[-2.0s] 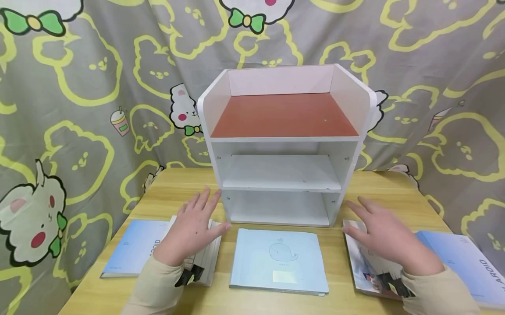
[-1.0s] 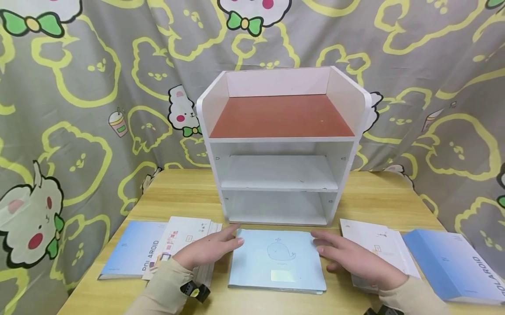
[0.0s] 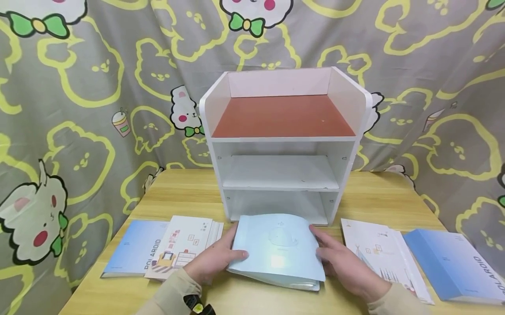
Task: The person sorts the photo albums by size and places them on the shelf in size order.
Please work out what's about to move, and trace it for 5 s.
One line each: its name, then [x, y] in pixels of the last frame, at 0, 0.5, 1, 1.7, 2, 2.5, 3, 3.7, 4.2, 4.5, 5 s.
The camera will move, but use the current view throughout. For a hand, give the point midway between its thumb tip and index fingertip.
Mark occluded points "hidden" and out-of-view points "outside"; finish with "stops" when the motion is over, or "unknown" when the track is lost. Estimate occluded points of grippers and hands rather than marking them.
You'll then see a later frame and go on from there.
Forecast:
light blue whale photo album: [276, 248] [279, 232] [281, 197] [290, 153] [287, 138] [288, 123] [283, 120] stops
left hand: [244, 235] [239, 220] [235, 191] [255, 174] [258, 161] [259, 133] [259, 138] [253, 151] [253, 152] [250, 172] [234, 213]
right hand: [314, 239] [321, 226] [312, 212] [323, 178] [321, 159] [319, 135] [314, 142] [312, 146] [315, 148] [316, 174] [309, 215]

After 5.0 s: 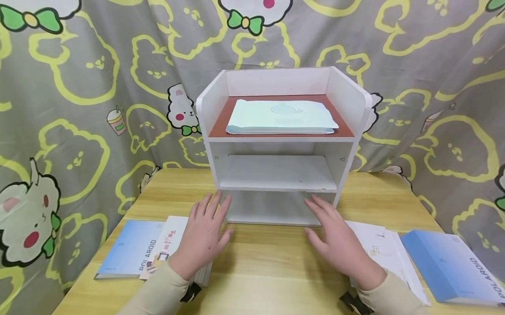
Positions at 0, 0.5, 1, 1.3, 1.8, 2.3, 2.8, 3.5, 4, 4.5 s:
white album with room illustration: [171, 245] [171, 245] [193, 250] [204, 254] [229, 258] [255, 257] [282, 257] [287, 255] [285, 256] [280, 230]
left hand: [231, 214] [202, 241] [188, 252] [200, 252] [225, 254] [253, 255] [280, 256] [260, 241] [268, 257] [260, 233]
right hand: [307, 216] [305, 242] [303, 245] [305, 245] [307, 244] [307, 245] [305, 246] [314, 232] [313, 239] [303, 232]

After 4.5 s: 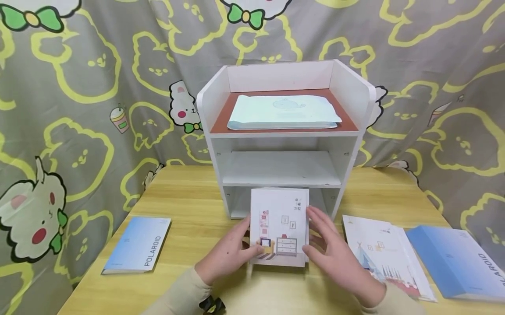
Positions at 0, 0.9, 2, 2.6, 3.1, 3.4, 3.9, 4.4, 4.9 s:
white album with room illustration: [280, 227] [265, 184] [255, 167] [251, 161] stops
left hand: [262, 229] [244, 196] [254, 198] [252, 202] [251, 202] [251, 201] [251, 201] [251, 216] [256, 234]
right hand: [306, 228] [279, 205] [278, 197] [271, 203] [272, 203] [272, 203] [295, 217] [364, 229] [377, 245]

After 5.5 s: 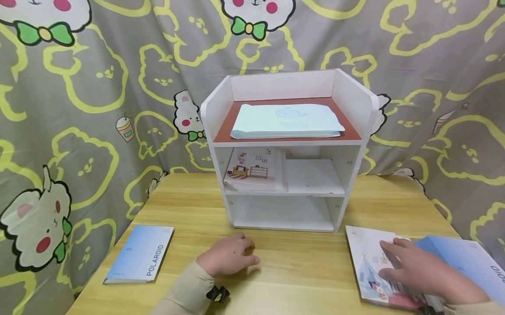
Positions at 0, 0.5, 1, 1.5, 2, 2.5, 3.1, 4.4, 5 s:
white album with tent illustration: [387, 267] [345, 278] [298, 266] [292, 264] [293, 264] [290, 261] [294, 239] [305, 177] [307, 175]
left hand: [257, 257] [257, 258] [260, 256] [263, 257] [269, 271] [274, 271] [273, 242] [279, 192] [294, 220]
right hand: [382, 260] [343, 271] [295, 262] [304, 249] [326, 243] [319, 248] [318, 239] [317, 199] [319, 207]

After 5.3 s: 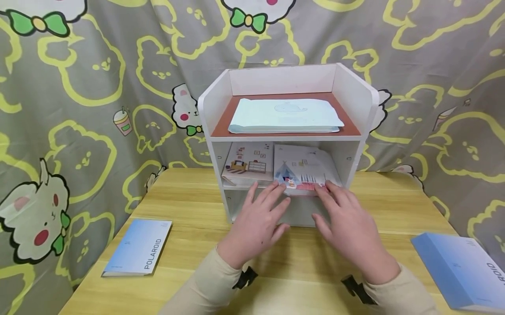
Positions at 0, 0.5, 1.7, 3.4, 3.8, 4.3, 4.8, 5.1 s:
blue gradient Polaroid album: [137, 247] [137, 247] [137, 247] [143, 247] [163, 243] [199, 247] [237, 252] [261, 257]
left hand: [291, 214] [289, 203] [277, 217] [153, 246] [172, 242] [207, 247] [238, 258] [260, 262]
right hand: [317, 202] [316, 202] [309, 219] [304, 254] unknown

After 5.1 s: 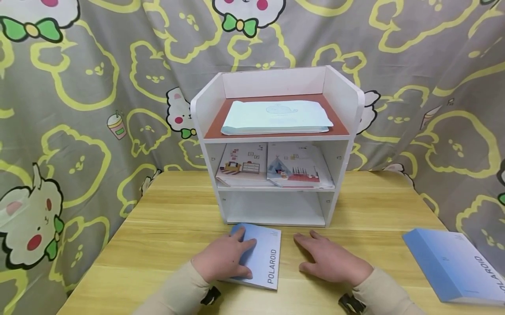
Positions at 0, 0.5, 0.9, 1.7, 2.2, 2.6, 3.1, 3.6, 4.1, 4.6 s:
blue gradient Polaroid album: [254, 255] [270, 253] [270, 251] [260, 236] [253, 215] [253, 210] [250, 207] stops
left hand: [255, 261] [273, 259] [263, 255] [254, 247] [247, 225] [242, 221] [251, 233] stops
right hand: [298, 253] [296, 253] [295, 260] [279, 259] [264, 249] [264, 244] [266, 248] [267, 243] stops

